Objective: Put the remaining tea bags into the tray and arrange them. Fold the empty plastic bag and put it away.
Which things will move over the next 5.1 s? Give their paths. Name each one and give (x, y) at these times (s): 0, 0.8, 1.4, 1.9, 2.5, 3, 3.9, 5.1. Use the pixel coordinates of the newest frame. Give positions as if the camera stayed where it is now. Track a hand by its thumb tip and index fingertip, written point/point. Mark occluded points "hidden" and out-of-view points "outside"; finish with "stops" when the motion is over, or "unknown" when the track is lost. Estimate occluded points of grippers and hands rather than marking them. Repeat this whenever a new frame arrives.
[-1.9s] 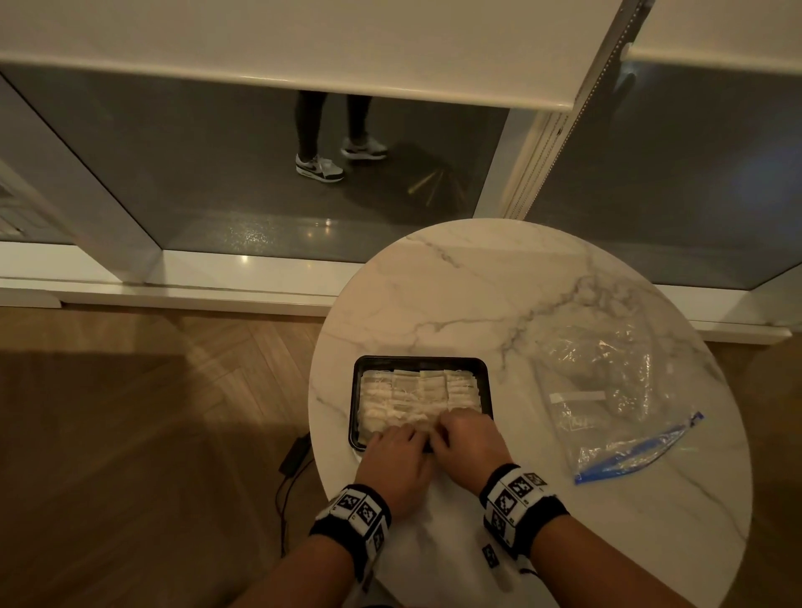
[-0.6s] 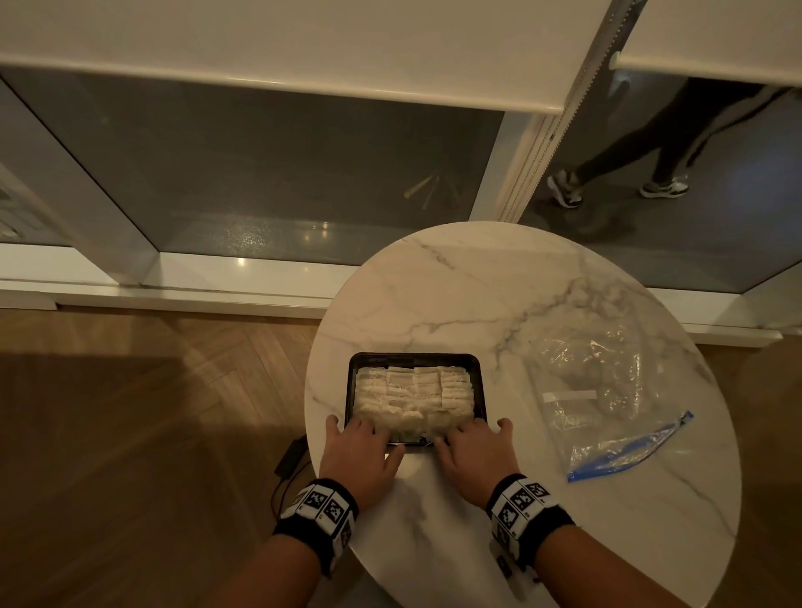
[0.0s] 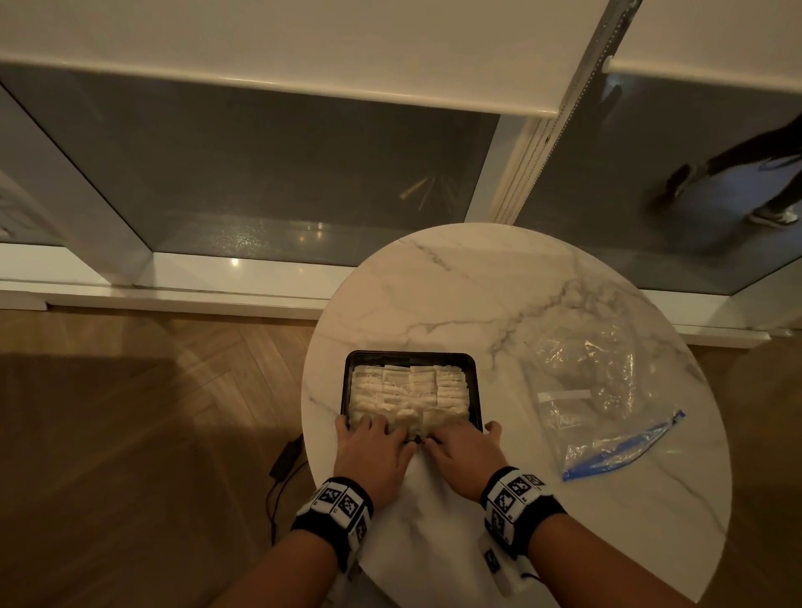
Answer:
clear plastic bag with blue zipper: (597, 396) (597, 396) (597, 396) (601, 404) (659, 411) (661, 404) (656, 393) (586, 389)
left hand: (411, 441)/(399, 442) (405, 447)/(400, 447) (483, 459)/(474, 463) (586, 464)/(574, 487) (650, 447)/(659, 458) (604, 390)/(621, 396) (659, 344)/(673, 350) (514, 325)/(534, 335)
right hand: (429, 434)/(431, 451) (451, 443)/(444, 438) (532, 466)/(521, 457) (628, 506)/(622, 495) (711, 488)/(721, 456) outside outside/(791, 371) (772, 387)/(724, 373)

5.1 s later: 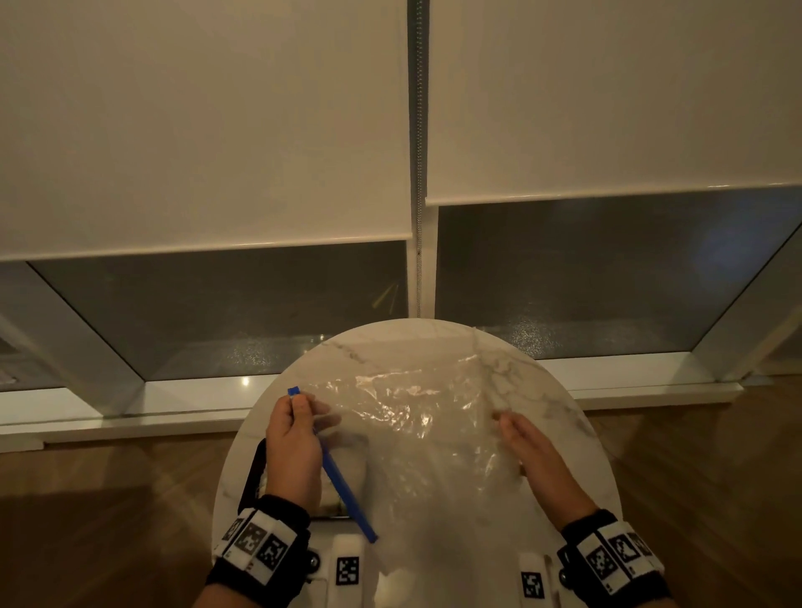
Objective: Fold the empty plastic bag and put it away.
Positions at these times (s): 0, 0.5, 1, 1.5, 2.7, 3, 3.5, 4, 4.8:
clear plastic bag with blue zipper: (403, 445) (391, 429) (426, 460) (432, 451) (387, 405) (349, 415) (336, 423) (313, 405) (312, 432)
left hand: (298, 395)/(321, 402) (318, 450)/(306, 431) (340, 401)/(345, 384) (369, 436)/(366, 419) (280, 428)/(296, 428) (261, 416)/(298, 423) (294, 440)/(293, 395) (285, 409)/(293, 384) (272, 422)/(280, 407)
right hand: (505, 419)/(487, 415) (507, 433)/(498, 417) (482, 432)/(478, 431) (492, 420)/(488, 421) (442, 443)/(435, 417) (408, 426)/(402, 403) (388, 441)/(391, 401) (331, 437)/(357, 393) (391, 416)/(379, 416)

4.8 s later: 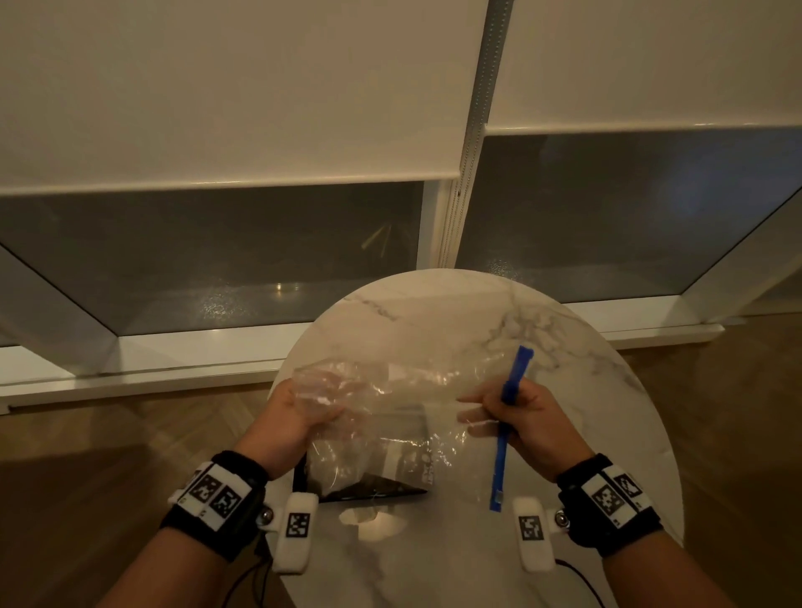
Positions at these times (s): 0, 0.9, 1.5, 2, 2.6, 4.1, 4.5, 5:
clear plastic bag with blue zipper: (411, 424) (452, 381) (498, 377) (495, 382) (492, 434) (482, 432) (472, 426) (422, 397)
left hand: (350, 410)/(359, 392) (389, 435)/(387, 394) (450, 440)/(445, 402) (436, 430)/(418, 374) (499, 493)/(509, 432) (463, 436)/(456, 390) (423, 425)/(444, 402) (400, 412)/(397, 410)
right hand: (489, 396)/(475, 396) (573, 371)/(522, 372) (490, 426)/(523, 354) (521, 393)/(531, 342) (483, 404)/(479, 376) (503, 441)/(484, 390) (490, 430)/(484, 408) (456, 401)/(436, 387)

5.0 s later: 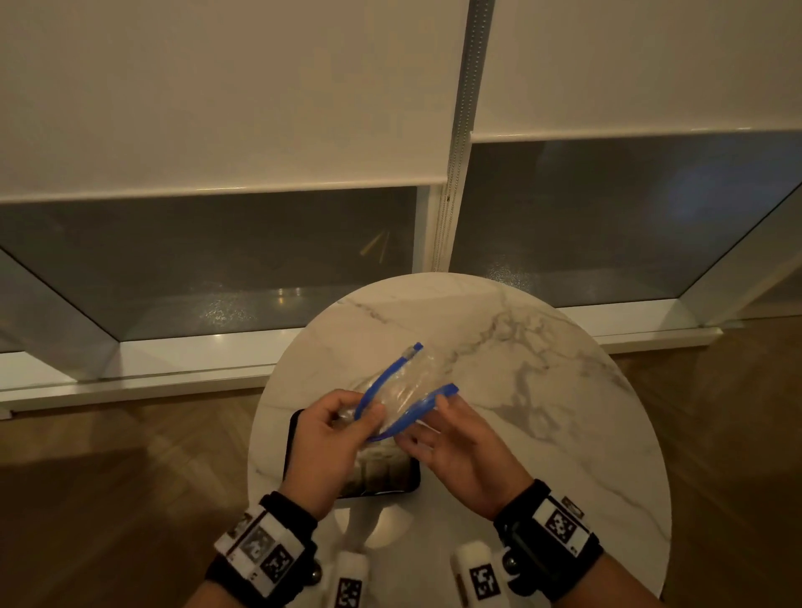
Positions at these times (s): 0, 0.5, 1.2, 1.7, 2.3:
clear plastic bag with blue zipper: (401, 394) (378, 431) (495, 438) (758, 550) outside
left hand: (379, 408)/(377, 406) (368, 427)/(362, 406) (477, 421)/(481, 412) (742, 534)/(742, 512) (722, 607)/(708, 599)
right hand: (432, 396)/(416, 384) (369, 425)/(371, 403) (538, 453)/(526, 436) (798, 583)/outside outside

